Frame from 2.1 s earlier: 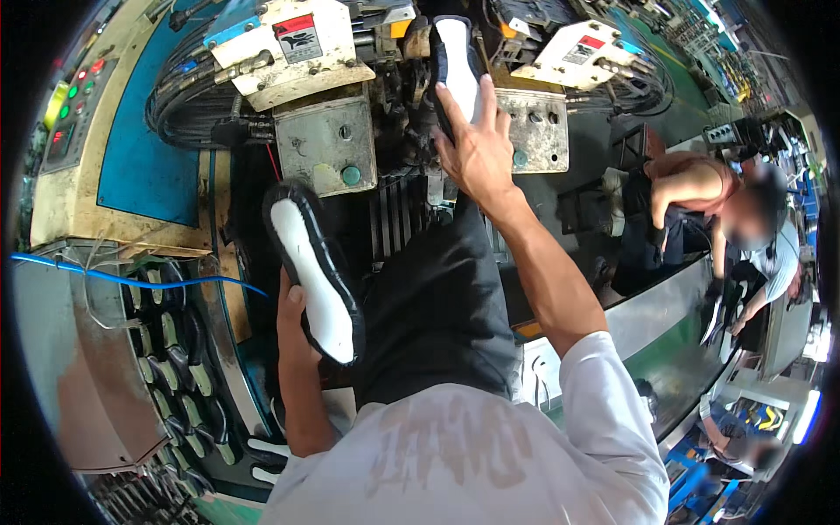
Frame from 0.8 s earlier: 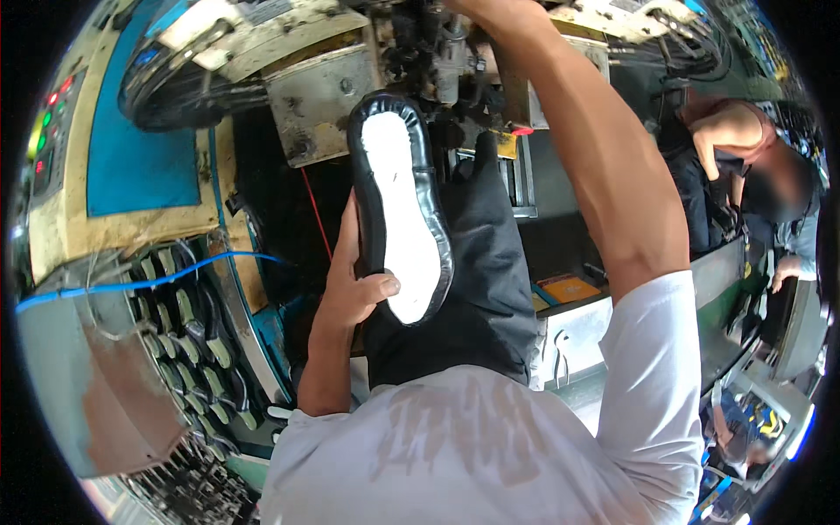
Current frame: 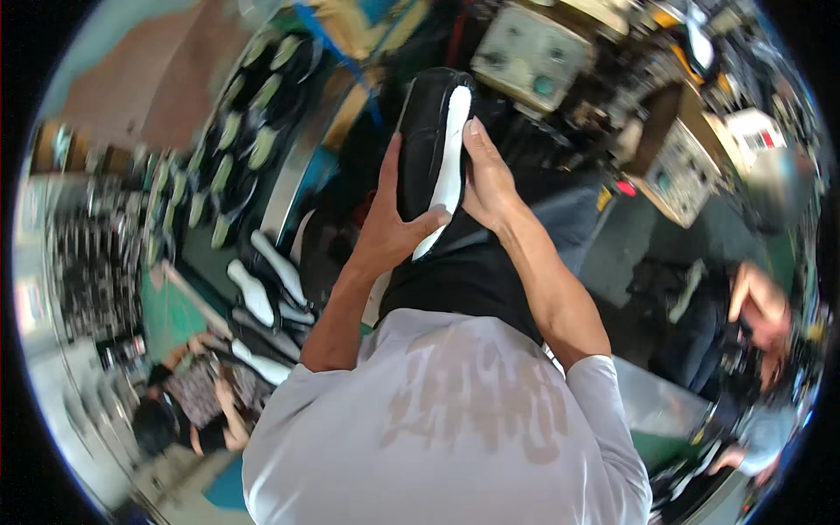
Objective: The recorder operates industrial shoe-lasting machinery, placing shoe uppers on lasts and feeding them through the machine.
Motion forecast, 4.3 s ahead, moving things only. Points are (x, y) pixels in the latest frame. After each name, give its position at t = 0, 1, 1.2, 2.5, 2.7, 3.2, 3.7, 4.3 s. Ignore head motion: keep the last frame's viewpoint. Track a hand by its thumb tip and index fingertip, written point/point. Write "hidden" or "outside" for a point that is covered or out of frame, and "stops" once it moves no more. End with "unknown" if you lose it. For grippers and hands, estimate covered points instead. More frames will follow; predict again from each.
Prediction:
black shoe on last with white insole: (434, 160) (266, 361) (266, 361) hidden hidden hidden hidden hidden
black shoe on last with white insole: hidden hidden hidden (538, 464) (532, 444) (603, 356) (589, 262) (590, 263)
left hand: (446, 214)/(401, 135) (279, 391)/(271, 393) (239, 382)/(238, 388) (589, 262)/(592, 266) (605, 315)/(608, 319) (644, 332)/(664, 336) (588, 301)/(645, 248) (590, 288)/(631, 262)
right hand: (469, 122)/(447, 110) (474, 196)/(465, 193) (468, 205)/(457, 199) (538, 459)/(548, 474) (530, 441)/(536, 459) (581, 360)/(600, 360) (559, 265)/(620, 252) (564, 268)/(623, 259)

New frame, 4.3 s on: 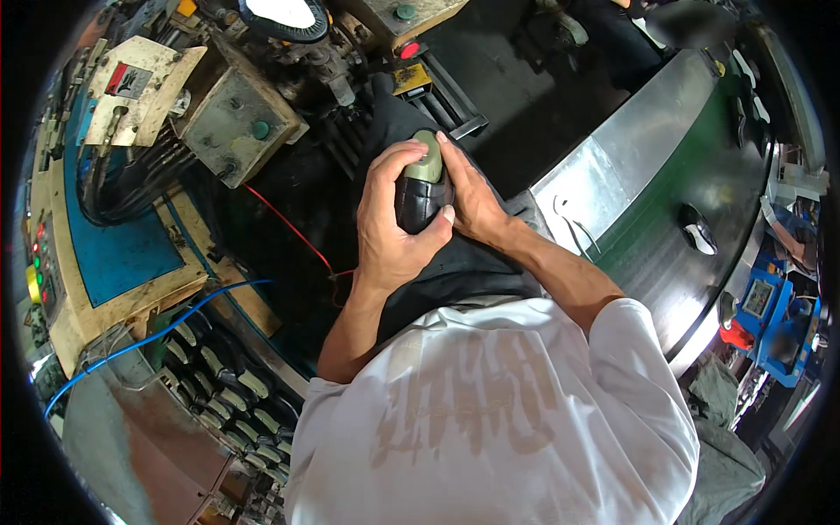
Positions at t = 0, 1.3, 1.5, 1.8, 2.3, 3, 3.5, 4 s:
black shoe on last with white insole: (282, 14) (282, 14) (282, 14) (282, 14) (282, 14) (282, 14) (220, 48) (259, 286)
black shoe on last with white insole: (423, 186) (415, 143) (413, 139) (410, 138) (414, 136) (445, 80) outside outside
left hand: (445, 208)/(423, 151) (374, 110)/(374, 107) (373, 111)/(372, 108) (399, 167)/(392, 159) (425, 180)/(405, 164) (268, 78)/(269, 80) (206, 52)/(245, 40) (231, 305)/(270, 260)
right hand: (435, 197)/(439, 133) (452, 221)/(422, 186) (448, 215)/(430, 160) (433, 218)/(443, 146) (430, 220)/(442, 151) (474, 170)/(458, 125) (320, 21)/outside (284, 34)/(258, 4)

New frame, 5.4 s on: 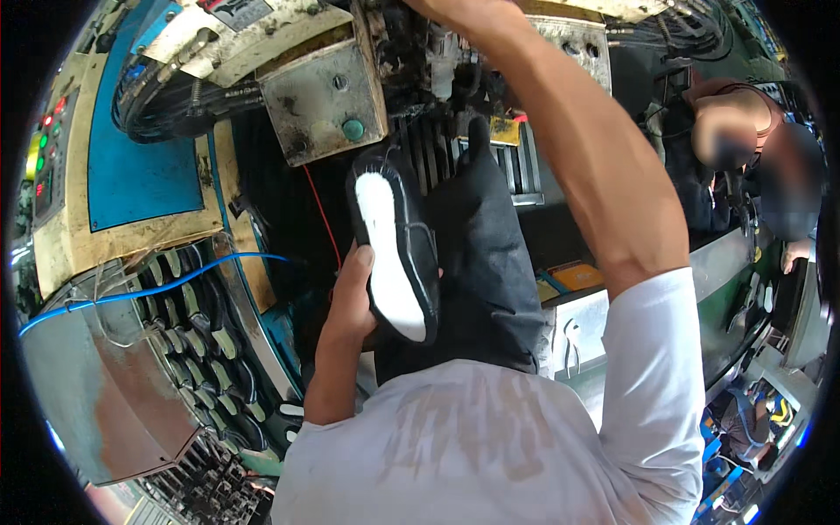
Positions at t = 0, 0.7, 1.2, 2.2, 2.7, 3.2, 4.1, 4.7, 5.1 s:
black shoe on last with white insole: (392, 249) (397, 265) (302, 429) (365, 469) hidden hidden hidden hidden hidden
black shoe on last with white insole: (652, 385) (652, 385) (652, 385) (652, 385) (652, 385) (629, 384) (582, 379) (552, 333) (502, 344)
left hand: (371, 248)/(399, 230) (371, 291)/(368, 252) (307, 454)/(296, 446) (271, 464)/(260, 460) (535, 308)/(554, 296) (527, 307)/(535, 300) (564, 312)/(570, 304) (556, 277)/(580, 267) (495, 361)/(514, 297)
right hand: (407, 42)/outside (387, 205)/(373, 200) (428, 200)/(422, 192) (439, 228)/(426, 220) (604, 348)/(610, 341) (623, 404)/(641, 387) (583, 377)/(583, 378) (522, 330)/(569, 274) (483, 309)/(533, 275)

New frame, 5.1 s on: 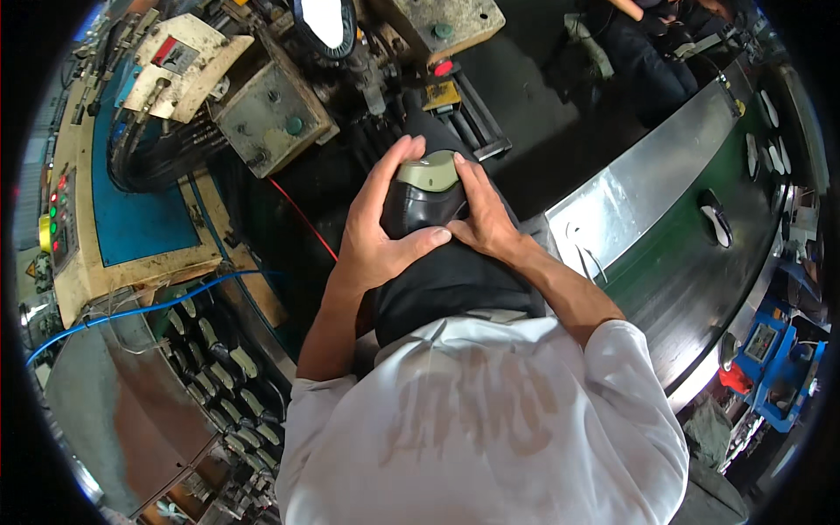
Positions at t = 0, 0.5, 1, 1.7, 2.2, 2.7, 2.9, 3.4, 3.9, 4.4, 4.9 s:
black shoe on last with white insole: (323, 22) (323, 22) (323, 22) (323, 22) (323, 8) (273, 182) (288, 220) (339, 269) (339, 254) (348, 250) (359, 209)
black shoe on last with white insole: (427, 197) (439, 205) (433, 164) (434, 159) (441, 31) outside outside (318, 10) (318, 10) outside hidden
left hand: (439, 230)/(413, 144) (449, 230)/(440, 176) (406, 128)/(396, 112) (395, 132)/(395, 130) outside/(309, 0) (245, 207)/(276, 177) (268, 237)/(296, 213) (318, 272)/(323, 256) (318, 256)/(324, 242) (327, 255)/(335, 233) (338, 207)/(338, 199)
right hand: (445, 220)/(461, 152) (444, 229)/(465, 170) (462, 229)/(446, 163) (478, 226)/(444, 200) (473, 118)/(447, 68) (333, 38)/(301, 10) (330, 52)/(295, 21) (378, 82)/(386, 53) (347, 111)/(325, 87) (317, 36)/(297, 11) unknown

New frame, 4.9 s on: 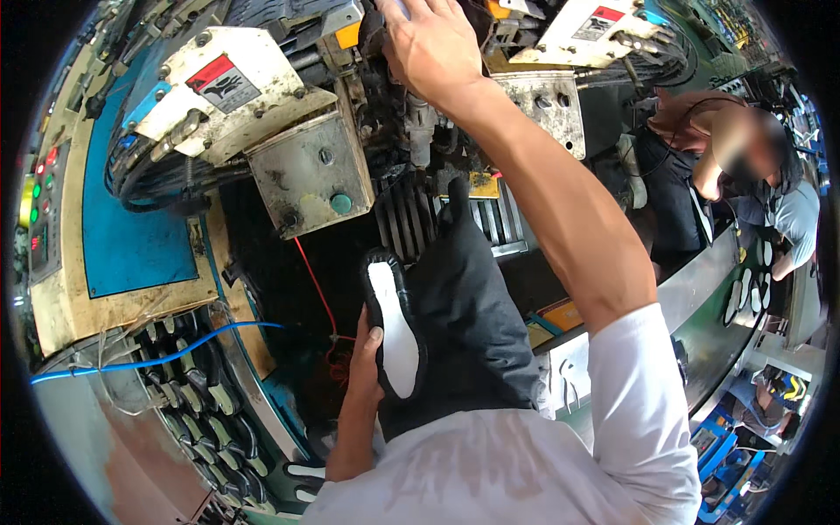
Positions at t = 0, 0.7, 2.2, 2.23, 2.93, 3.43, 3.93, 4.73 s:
black shoe on last with white insole: (394, 325) (379, 348) outside stops
left hand: (379, 329)/(370, 302) (380, 380)/(344, 313) (402, 524)/outside outside (203, 303)/(190, 282) (195, 155)/(193, 145) (209, 167)/(201, 149) (396, 83)/(407, 85)

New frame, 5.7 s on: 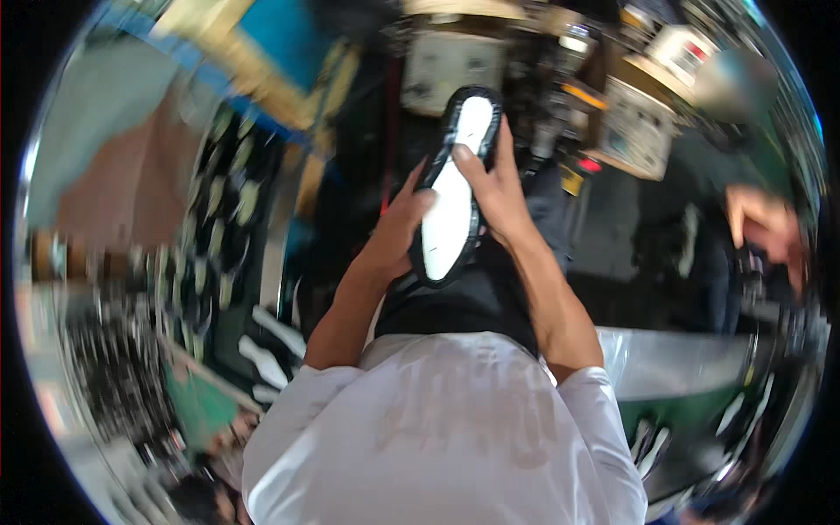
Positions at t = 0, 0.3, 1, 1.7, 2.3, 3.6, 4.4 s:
black shoe on last with white insole: (455, 186) (282, 271) (280, 431) hidden hidden hidden hidden
black shoe on last with white insole: (639, 444) (639, 444) (639, 444) (639, 444) (639, 444) (594, 436) (572, 270)
left hand: (436, 194)/(444, 165) (281, 292)/(258, 281) (292, 428)/(274, 436) (317, 208)/(315, 188) (547, 298)/(555, 296) (553, 299)/(559, 297) (567, 199)/(583, 194)
right hand: (469, 146)/(485, 115) (459, 181)/(452, 176) (512, 185)/(505, 185) (527, 209)/(521, 199) (504, 449)/(501, 454) (570, 422)/(582, 441) (550, 287)/(559, 267)

